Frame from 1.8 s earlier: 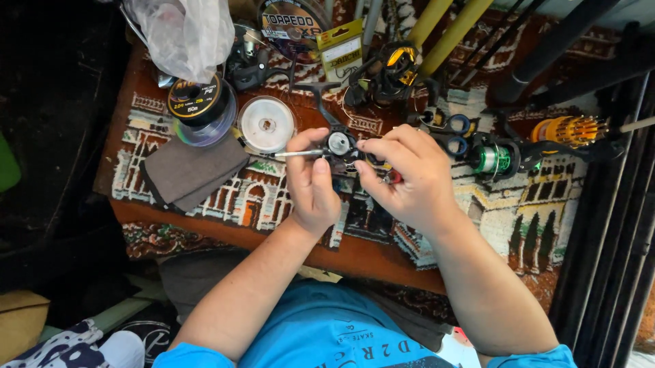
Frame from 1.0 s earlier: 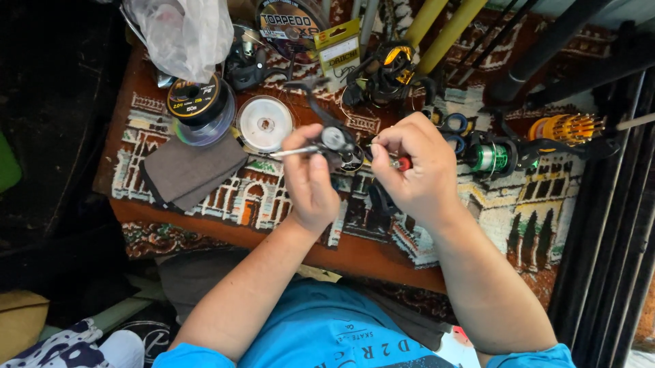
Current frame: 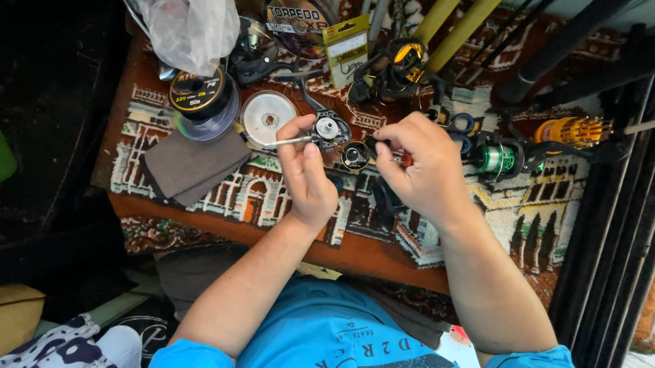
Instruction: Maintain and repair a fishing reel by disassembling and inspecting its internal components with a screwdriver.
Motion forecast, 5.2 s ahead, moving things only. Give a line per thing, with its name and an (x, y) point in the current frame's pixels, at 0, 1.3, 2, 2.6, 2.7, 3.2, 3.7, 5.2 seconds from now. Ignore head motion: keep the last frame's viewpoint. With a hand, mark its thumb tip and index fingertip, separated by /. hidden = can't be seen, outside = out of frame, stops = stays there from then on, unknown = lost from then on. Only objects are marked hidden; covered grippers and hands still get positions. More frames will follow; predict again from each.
black fishing reel body: (329, 130) (347, 143) (325, 126) (325, 127) (327, 127) (333, 133) (351, 147) (384, 137)
red-handled screwdriver: (403, 158) (414, 166) (396, 168) (395, 163) (406, 153) (407, 159) (408, 165) (433, 139)
round silver drive gear: (326, 128) (372, 143) (361, 152) (364, 149) (376, 142) (405, 128) hidden hidden
thin metal reel shaft: (290, 141) (308, 158) (289, 139) (289, 139) (289, 140) (294, 147) (306, 157) (342, 161)
left hand: (308, 145)/(311, 120) (336, 156)/(340, 131) (306, 141)/(307, 120) (308, 141)/(309, 119) (306, 141)/(308, 119) (317, 149)/(319, 124) (329, 161)/(329, 135) (355, 157)/(349, 152)
right hand: (378, 142)/(373, 139) (377, 143)/(373, 136) (367, 156)/(363, 149) (375, 151)/(364, 146) (386, 146)/(377, 139) (402, 136)/(413, 129) (371, 151)/(370, 130) (398, 120)/(394, 117)

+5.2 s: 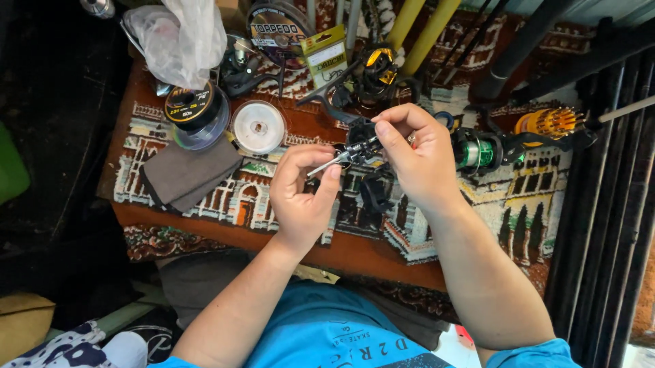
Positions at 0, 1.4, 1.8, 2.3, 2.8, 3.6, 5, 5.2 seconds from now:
black fishing reel body: (364, 141) (368, 135) (367, 135) (365, 138) (373, 137) (396, 121) (385, 126) (384, 126)
red-handled screwdriver: (412, 140) (417, 138) (415, 137) (413, 139) (418, 144) (439, 127) (434, 129) (433, 129)
thin metal reel shaft: (324, 167) (324, 165) (323, 167) (333, 168) (334, 165) (313, 157) (329, 165) (334, 164)
left hand: (336, 161)/(330, 157) (327, 162)/(327, 161) (329, 165)/(326, 163) (330, 172)/(330, 174) (328, 168)/(328, 176) (299, 165)/(298, 164) (337, 162)/(330, 164) (340, 162)/(333, 163)
right hand: (377, 123)/(374, 121) (382, 114)/(380, 113) (381, 117)/(378, 116) (378, 118)/(375, 121) (388, 120)/(387, 121) (411, 104)/(411, 107) (404, 107)/(403, 107) (405, 108)/(402, 108)

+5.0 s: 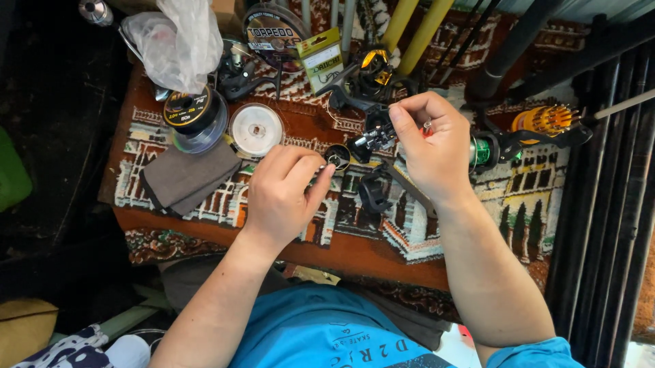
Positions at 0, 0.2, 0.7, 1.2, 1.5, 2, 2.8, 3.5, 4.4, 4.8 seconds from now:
left hand: (331, 163)/(323, 166) (333, 163)/(326, 165) (335, 163)/(330, 164) (337, 163)/(335, 167) (334, 161)/(332, 166) (340, 154)/(330, 163) (342, 151)/(333, 149) (343, 174)/(335, 139) (339, 181)/(328, 139) (345, 179)/(323, 122)
right hand: (396, 107)/(395, 107) (397, 108)/(395, 108) (392, 108)/(391, 108) (392, 108)/(391, 108) (392, 109)/(390, 109) (391, 109)/(391, 109) (390, 108)/(387, 108) (387, 109)/(385, 108) (383, 109)/(381, 110) (383, 112)/(379, 112)

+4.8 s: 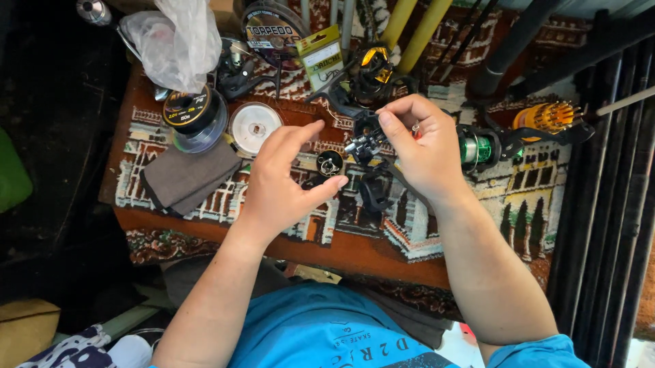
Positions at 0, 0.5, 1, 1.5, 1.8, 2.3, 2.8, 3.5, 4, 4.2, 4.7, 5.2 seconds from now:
black fishing reel body: (367, 133) (362, 136) (359, 155) (319, 135) (319, 140) (308, 143) (313, 145) (314, 148) (314, 153) stops
red-handled screwdriver: (416, 131) (413, 136) (400, 142) (388, 149) (376, 148) (374, 154) (375, 154) (363, 149) (363, 151) (361, 154) (364, 161) (366, 154)
left hand: (345, 179)/(323, 122) (349, 161)/(338, 143) (375, 183)/(343, 120) (334, 156)/(305, 102) (323, 160)/(310, 112) (314, 159)/(310, 121) (315, 159)/(315, 120) (322, 163)/(314, 123) (322, 169)/(321, 131) (320, 172)/(320, 132) (310, 176)/(312, 135) (315, 175)/(314, 135)
right hand: (382, 112)/(378, 112) (377, 119)/(374, 115) (367, 137)/(364, 133) (386, 131)/(363, 113) (381, 159)/(382, 146) (361, 150)/(358, 143) (366, 144)/(360, 141) (382, 129)/(357, 140) (371, 137)/(357, 136) (369, 143)/(354, 144) (347, 166)/(356, 144) (366, 149)/(371, 144)

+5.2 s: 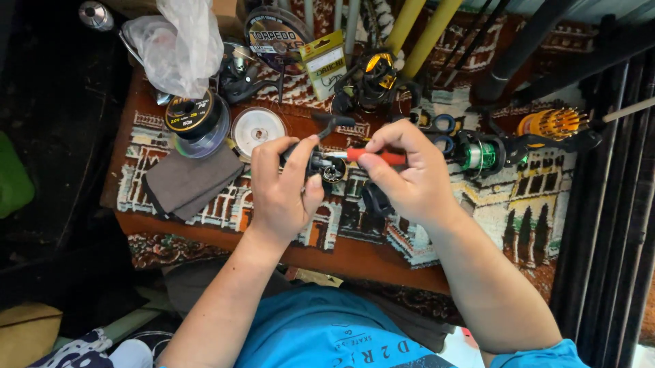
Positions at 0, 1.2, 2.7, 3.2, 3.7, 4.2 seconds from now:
left hand: (317, 178)/(316, 137) (313, 175)/(316, 141) (316, 177)/(319, 142) (324, 181)/(324, 146) (323, 182)/(325, 145) (302, 170)/(306, 136)
right hand: (368, 152)/(373, 146) (361, 153)/(356, 144) (356, 167)/(354, 147) (351, 170)/(333, 157) (355, 168)/(336, 161) (361, 179)/(343, 173)

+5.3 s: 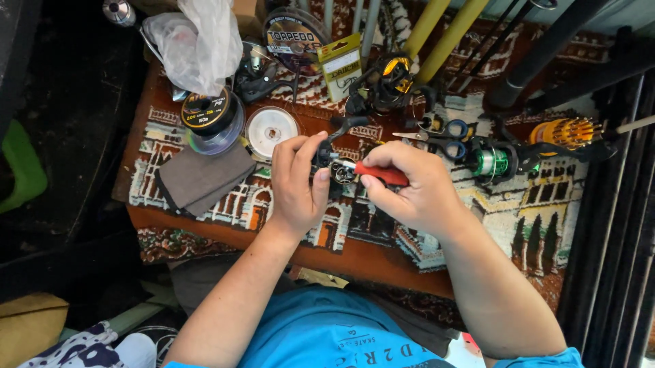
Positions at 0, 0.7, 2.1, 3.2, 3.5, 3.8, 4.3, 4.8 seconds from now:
left hand: (322, 170)/(324, 133) (325, 169)/(327, 130) (328, 174)/(332, 137) stops
right hand: (363, 179)/(361, 161) (363, 169)/(363, 159) (371, 168)/(368, 159) (372, 165)/(364, 161) (365, 177)/(364, 164) (364, 179)/(367, 161) (370, 171)/(371, 163) (361, 184)/(369, 157)

